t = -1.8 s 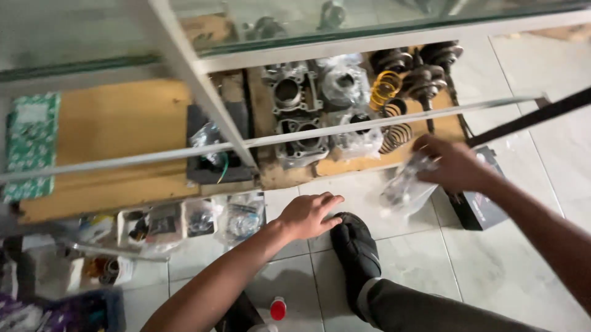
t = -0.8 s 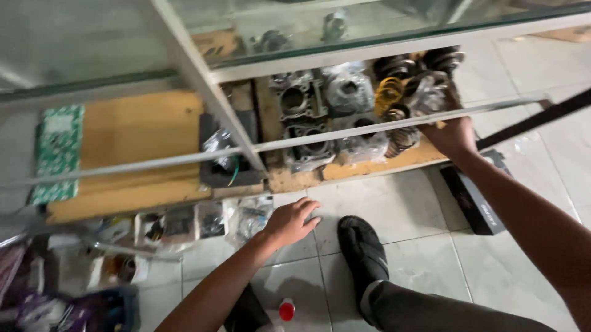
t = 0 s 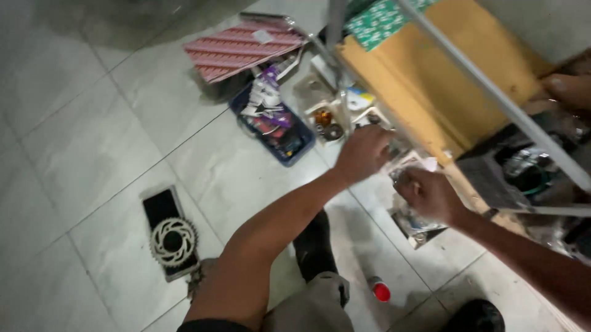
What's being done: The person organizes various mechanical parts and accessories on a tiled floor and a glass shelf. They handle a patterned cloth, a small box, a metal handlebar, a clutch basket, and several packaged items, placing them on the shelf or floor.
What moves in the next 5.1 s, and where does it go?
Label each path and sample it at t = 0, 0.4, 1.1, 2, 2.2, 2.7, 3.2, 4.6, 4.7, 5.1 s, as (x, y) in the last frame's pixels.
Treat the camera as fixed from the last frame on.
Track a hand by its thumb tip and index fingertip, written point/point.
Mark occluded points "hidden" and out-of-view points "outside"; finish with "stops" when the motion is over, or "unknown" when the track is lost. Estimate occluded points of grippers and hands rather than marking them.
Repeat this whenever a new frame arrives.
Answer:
blue plastic basket of parts: (273, 124) (273, 124) (272, 140) (325, 191) (345, 195) (390, 112) (427, 23) (462, 14) stops
triangular purple star decal: (265, 97) (265, 97) (265, 97) (298, 131) (294, 126) (308, 133) stops
chrome handlebar: (319, 46) (319, 46) (319, 46) (319, 46) (319, 46) (319, 46) (319, 46) (319, 46) (348, 53) (344, 53)
left hand: (388, 151)/(393, 137) (290, 167)/(283, 155) (296, 171)/(290, 173) (291, 132)/(278, 141) (296, 126)/(279, 133) (337, 99)/(339, 113) (380, 42)/(386, 56) (333, 104)/(323, 90) (327, 100)/(326, 94) (307, 89)/(311, 89)
right hand: (400, 188)/(405, 190) (325, 141)/(328, 136) (300, 146)/(309, 155) (372, 191)/(373, 194) (400, 199)/(395, 200) (448, 119)/(447, 127) (445, 41)/(445, 41) (364, 102)/(369, 85) (354, 105)/(357, 93) (345, 103)/(356, 80)

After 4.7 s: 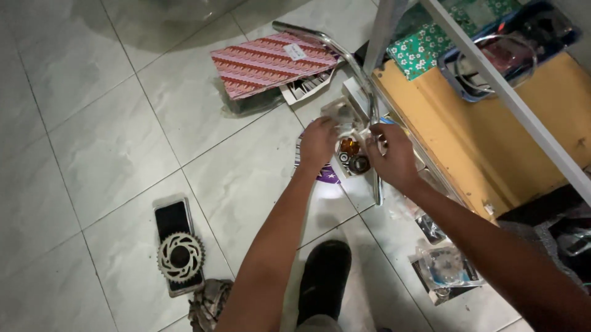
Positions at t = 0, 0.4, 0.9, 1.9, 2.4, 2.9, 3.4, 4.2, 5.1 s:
pink patterned flat packet: (272, 64) (272, 64) (272, 64) (263, 73) (269, 99) (447, 104) outside outside (467, 204)
chrome handlebar: (366, 83) (362, 84) (355, 82) (358, 80) (385, 92) stops
left hand: (339, 130)/(339, 122) (317, 117)/(322, 116) (321, 109)/(326, 105) (241, 92)/(246, 99) (259, 170)/(261, 161) (333, 183)/(334, 173) outside/(542, 98) outside (442, 273)/(448, 279)
right hand: (369, 141)/(373, 128) (358, 138)/(373, 114) (371, 123)/(369, 107) (362, 127)/(356, 119) (328, 147)/(327, 118) (509, 152)/(488, 141) outside outside (472, 253)/(463, 241)

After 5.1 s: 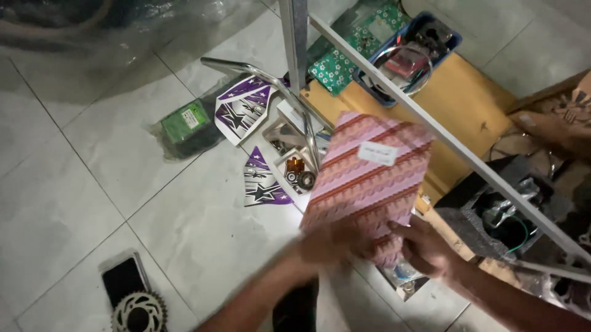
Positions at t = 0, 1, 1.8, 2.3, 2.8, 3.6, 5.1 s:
blue plastic basket of parts: (407, 59) (429, 45) (419, 59) (424, 63) (423, 71) stops
pink patterned flat packet: (369, 180) (414, 135) (430, 108) (377, 115) stops
chrome handlebar: (294, 100) (294, 100) (294, 100) (294, 100) (296, 111) (310, 117) (310, 117)
bagged black part with green label: (189, 128) (189, 128) (189, 128) (189, 128) (191, 141) (186, 182) (472, 106)
left hand: (363, 243)/(370, 249) (377, 74)/(371, 73) (376, 89)/(368, 103) (381, 94)/(376, 101) (240, 134)/(214, 123) (205, 206)/(168, 196) (452, 120)/(458, 99)
right hand: (396, 228)/(388, 219) (406, 187)/(414, 174) (421, 124)/(446, 114) (408, 118)/(417, 112) (314, 145)/(314, 147) (261, 178)/(259, 173) (478, 119)/(476, 121)

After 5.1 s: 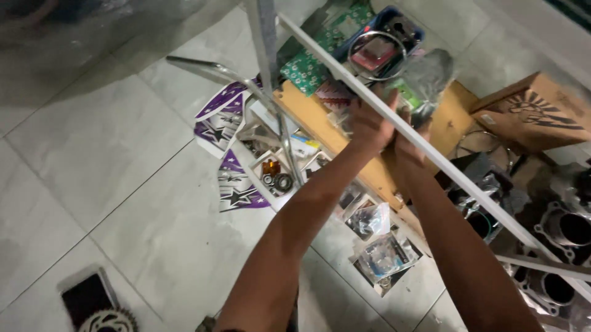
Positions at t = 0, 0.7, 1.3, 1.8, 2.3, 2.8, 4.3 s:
bagged black part with green label: (411, 97) (388, 115) (381, 130) stops
small white and yellow cardboard box: (274, 175) (274, 175) (258, 187) (246, 194) (236, 197) (201, 227) (231, 239)
orange metal part: (271, 167) (271, 167) (258, 178) (254, 189) (239, 197) (222, 207) (222, 207)
black sealed ball bearing: (283, 183) (283, 183) (269, 194) (257, 203) (241, 215) (218, 231) (218, 231)
left hand: (394, 110)/(398, 90) (339, 160)/(320, 127) (257, 199)/(253, 202) (236, 196)/(239, 204) (226, 203)/(232, 210) (193, 222)/(192, 212) (226, 242)/(222, 226)
right hand: (413, 109)/(414, 111) (371, 134)/(394, 117) (275, 194)/(273, 181) (270, 193)/(272, 188) (280, 203)/(279, 199) (288, 232)/(288, 224) (244, 245)/(265, 240)

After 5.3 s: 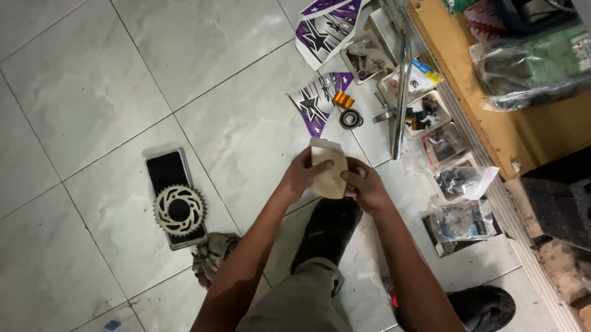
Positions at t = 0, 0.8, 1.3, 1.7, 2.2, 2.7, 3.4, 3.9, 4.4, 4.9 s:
small white and yellow cardboard box: (329, 170) (331, 174) (337, 176) (340, 170) (350, 163) (364, 178) (358, 161) (351, 161) (358, 157) (360, 155)
left hand: (334, 161)/(323, 146) (327, 165)/(314, 143) (330, 162)/(326, 146) (328, 165)/(325, 144) (352, 183)/(341, 142) (360, 208)/(344, 145) (349, 160)/(334, 148) (341, 159)/(334, 136) (359, 177)/(325, 128) (359, 174)/(326, 128)
right hand: (341, 172)/(343, 161) (341, 180)/(342, 166) (348, 173)/(347, 166) (349, 176)/(354, 160) (377, 180)/(378, 162) (392, 173)/(382, 165) (385, 168)/(385, 159) (377, 168)/(379, 155) (359, 185)/(377, 153) (381, 179)/(385, 150)

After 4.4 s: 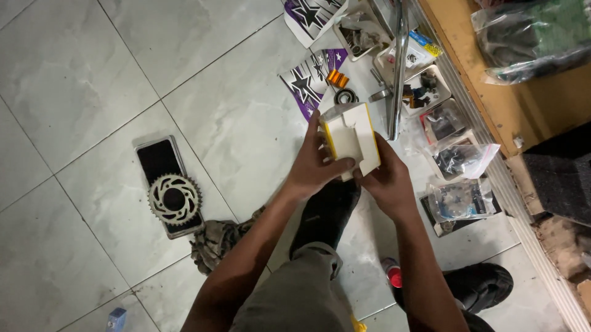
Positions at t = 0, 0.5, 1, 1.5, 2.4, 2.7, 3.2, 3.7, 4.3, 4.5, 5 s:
small white and yellow cardboard box: (352, 141) (354, 138) (363, 134) (370, 139) (385, 156) (381, 163) (367, 151) (367, 158) (372, 159) (371, 157) (376, 161)
left hand: (353, 162)/(317, 111) (352, 159)/(317, 111) (368, 182)/(362, 139) (357, 176)/(351, 169) (360, 186)/(376, 165) (373, 189)/(377, 159) (338, 144)/(351, 137) (349, 165)/(352, 134) (348, 175)/(359, 144) (349, 189)/(366, 127) (382, 198)/(386, 132)
right hand: (353, 170)/(372, 136) (376, 163)/(381, 132) (383, 171)/(383, 131) (394, 152)/(392, 137) (400, 133)/(383, 139) (387, 125)/(385, 137) (398, 141)/(384, 143) (376, 147)/(370, 147) (384, 140)/(386, 141) (395, 135)/(387, 145) (389, 130)/(381, 140)

